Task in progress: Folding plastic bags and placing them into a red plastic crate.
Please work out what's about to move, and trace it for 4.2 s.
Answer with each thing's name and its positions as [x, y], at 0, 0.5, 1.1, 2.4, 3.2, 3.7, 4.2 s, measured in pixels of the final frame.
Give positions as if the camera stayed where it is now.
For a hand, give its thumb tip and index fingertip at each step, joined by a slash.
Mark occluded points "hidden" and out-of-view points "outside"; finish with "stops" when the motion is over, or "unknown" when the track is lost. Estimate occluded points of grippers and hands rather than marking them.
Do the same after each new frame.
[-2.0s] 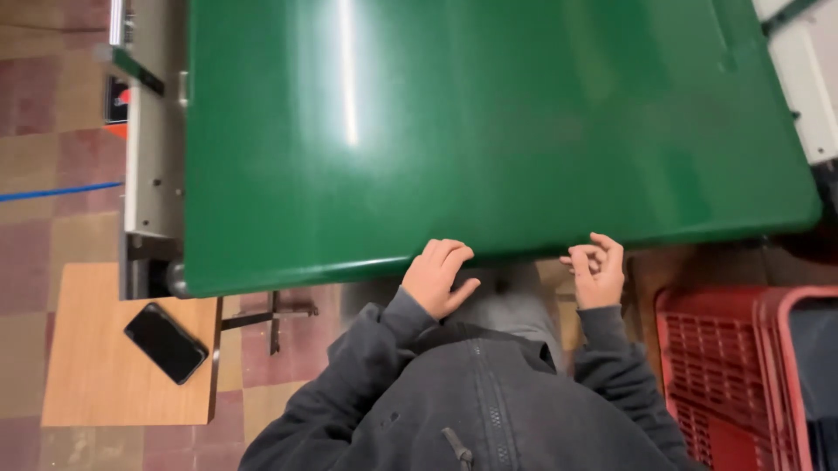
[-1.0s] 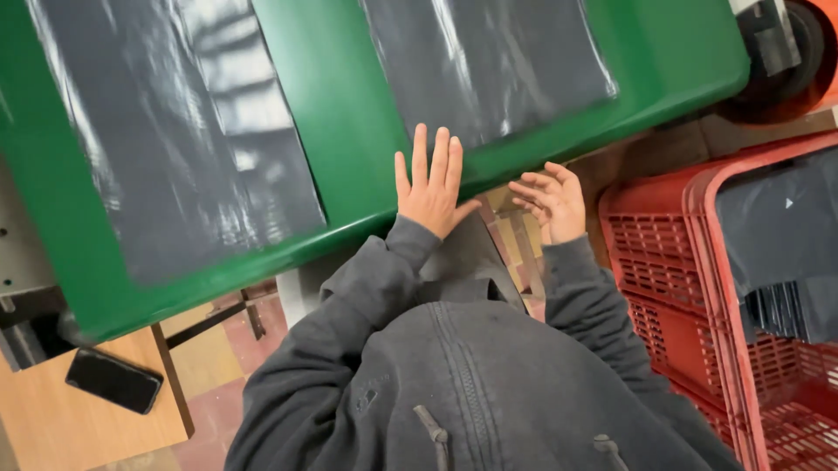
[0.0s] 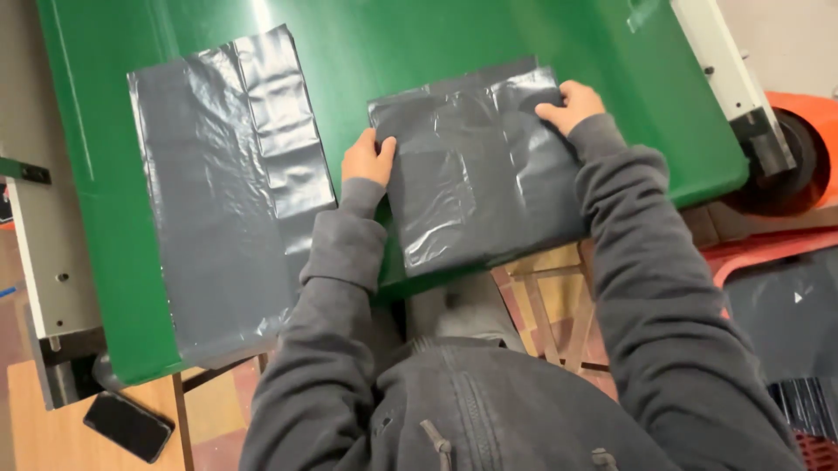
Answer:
dark gray plastic bag: [478, 167] [472, 165] [485, 193] [502, 217] [473, 217] stops
dark gray plastic bag: [233, 194] [233, 194] [233, 194] [233, 194] [231, 249] [239, 322] [284, 216]
left hand: [390, 144]/[382, 149] [400, 139]/[368, 127] [353, 171]/[404, 172] [461, 201]/[447, 206] [175, 383]/[164, 377] outside [178, 247]/[166, 237]
right hand: [543, 109]/[555, 98] [510, 98]/[515, 67] [566, 182]/[557, 187] [537, 239]/[522, 224] [342, 328]/[343, 315] [371, 399]/[361, 351] [313, 162]/[317, 161]

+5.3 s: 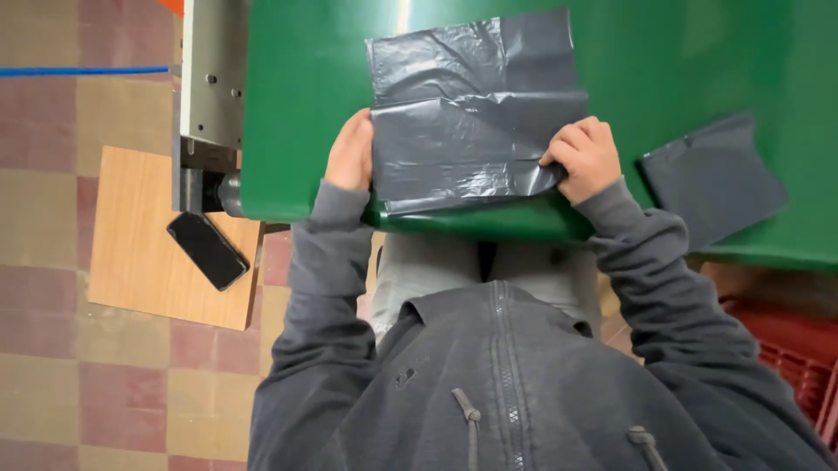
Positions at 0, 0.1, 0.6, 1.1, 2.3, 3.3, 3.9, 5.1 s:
dark gray plastic bag: [714, 179] [714, 179] [714, 179] [714, 179] [714, 179] [714, 179] [702, 140] outside
dark gray plastic bag: [474, 113] [474, 107] [461, 116] [478, 141] [502, 149] [517, 148] [738, 127] outside
left hand: [366, 122]/[371, 106] [379, 152]/[356, 121] [446, 203]/[446, 184] [451, 202]/[447, 158] [436, 206]/[431, 200] [476, 130]/[466, 121] [689, 77]/[676, 56] [835, 246]/outside
right hand: [554, 154]/[545, 161] [556, 161]/[548, 159] [507, 45]/[511, 15] [534, 140]/[528, 137] [534, 170]/[530, 161] [533, 179]/[528, 173] [770, 147]/[834, 131] outside

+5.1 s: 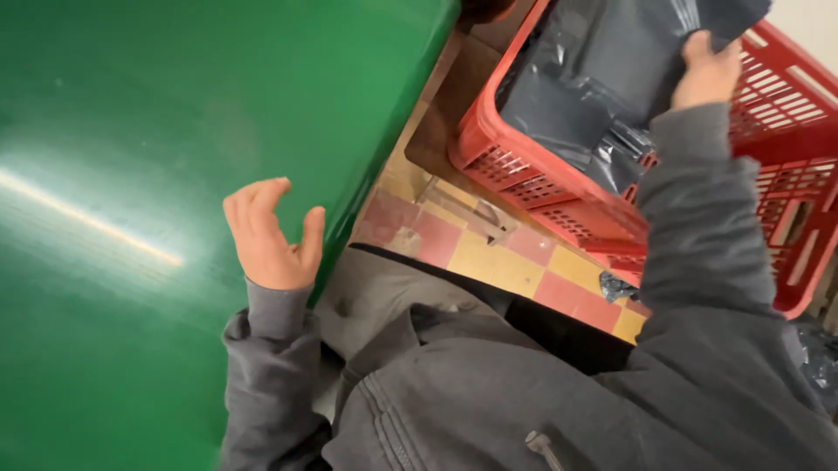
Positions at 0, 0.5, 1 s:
dark gray plastic bag: [681, 29] outside outside
dark gray plastic bag: [694, 20] outside outside
left hand: [316, 206]/[284, 178] [310, 200]/[286, 180] [314, 216]/[288, 198]
right hand: [700, 30]/[708, 19] [667, 1]/[680, 3] [557, 7]/outside

